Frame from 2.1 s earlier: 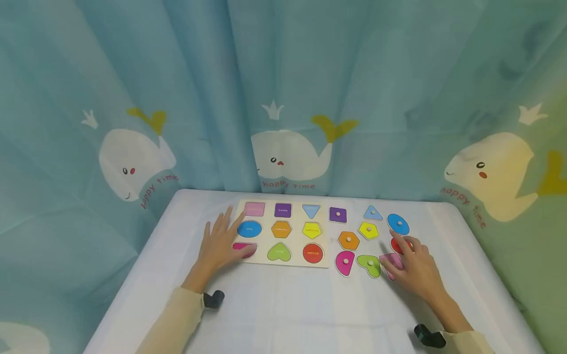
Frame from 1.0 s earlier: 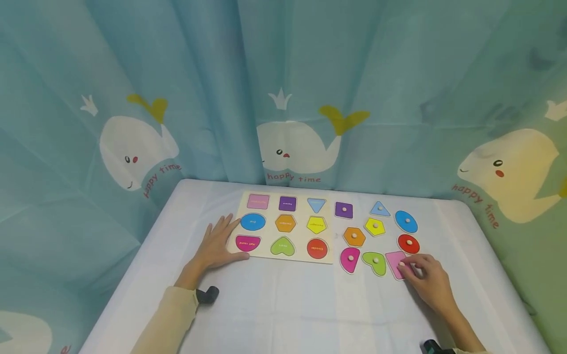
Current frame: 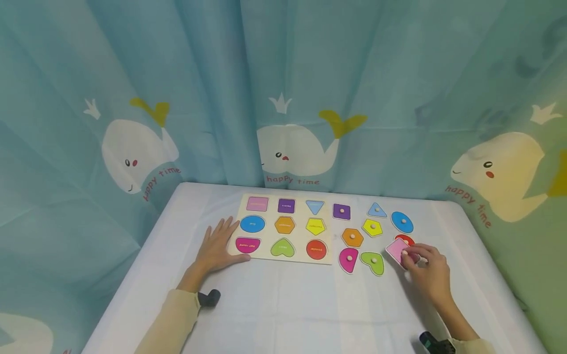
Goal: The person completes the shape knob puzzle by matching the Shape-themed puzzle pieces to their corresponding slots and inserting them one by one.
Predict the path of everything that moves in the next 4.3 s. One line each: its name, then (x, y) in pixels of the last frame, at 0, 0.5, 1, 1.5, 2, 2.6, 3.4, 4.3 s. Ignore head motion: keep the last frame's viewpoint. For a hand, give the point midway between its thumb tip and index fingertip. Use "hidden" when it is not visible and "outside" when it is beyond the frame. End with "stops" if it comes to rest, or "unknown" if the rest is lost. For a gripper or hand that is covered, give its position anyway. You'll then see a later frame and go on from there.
pink rectangle puzzle piece: (401, 252) (372, 216) (332, 198) (290, 196) (263, 202) (257, 204) stops
right hand: (405, 255) (375, 218) (333, 199) (293, 196) (264, 201) (257, 203) (257, 205) (275, 198)

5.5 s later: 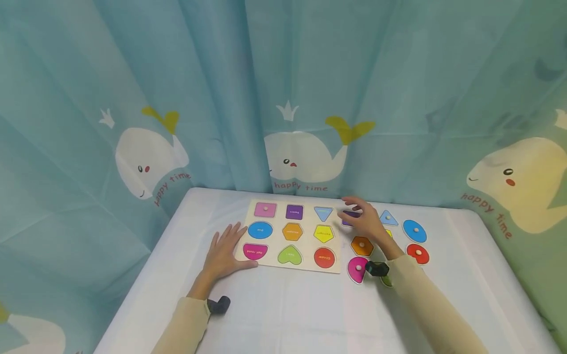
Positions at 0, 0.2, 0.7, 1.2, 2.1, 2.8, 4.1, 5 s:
purple square puzzle piece: (351, 216) (351, 216) (350, 218) (350, 217) (350, 217) (343, 206) (296, 209) (294, 211)
right hand: (341, 207) (348, 211) (352, 217) (352, 220) (352, 219) (345, 207) (299, 211) (294, 213)

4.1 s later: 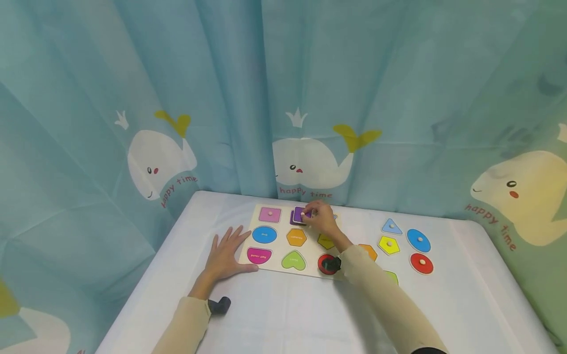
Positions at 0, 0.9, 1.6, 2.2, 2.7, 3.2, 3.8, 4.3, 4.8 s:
right hand: (303, 216) (299, 218) (299, 219) (300, 214) (318, 210) (342, 210) (373, 215) (394, 216) (393, 224)

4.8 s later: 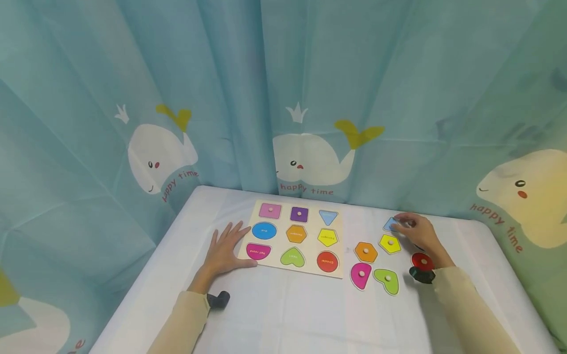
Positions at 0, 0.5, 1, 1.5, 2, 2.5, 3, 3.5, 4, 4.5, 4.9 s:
light blue triangle puzzle piece: (392, 226) (392, 225) (392, 226) (392, 225) (388, 218) (371, 213) (352, 210) (333, 212) (328, 216) stops
right hand: (395, 223) (396, 227) (396, 227) (396, 225) (391, 218) (374, 213) (355, 211) (336, 213) (329, 216) stops

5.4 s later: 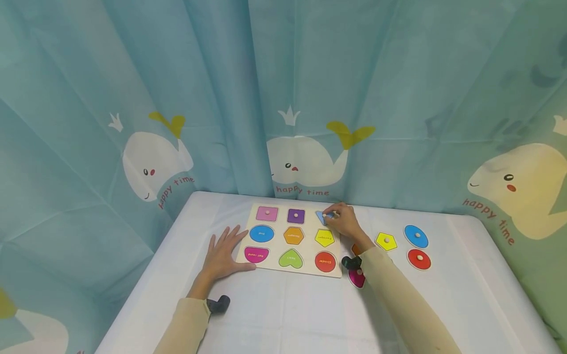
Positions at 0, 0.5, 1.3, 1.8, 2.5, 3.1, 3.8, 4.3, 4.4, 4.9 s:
blue oval puzzle piece: (416, 236) (416, 236) (416, 236) (416, 236) (416, 236) (416, 236) (416, 236) (407, 227) (405, 225) (384, 216)
right hand: (324, 216) (326, 214) (350, 212) (387, 213) (422, 223) (420, 235) (421, 236) (411, 226) (407, 224) (386, 214)

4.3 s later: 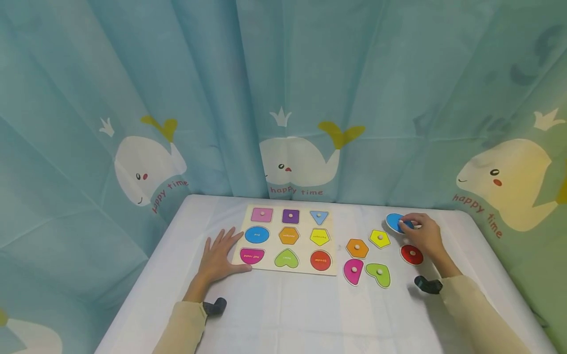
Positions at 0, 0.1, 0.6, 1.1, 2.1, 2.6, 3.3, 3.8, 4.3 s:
blue oval puzzle piece: (399, 223) (396, 221) (376, 212) (348, 206) (283, 217) (264, 230) (256, 234) stops
right hand: (403, 223) (399, 221) (379, 212) (349, 205) (283, 216) (265, 229) (257, 233) stops

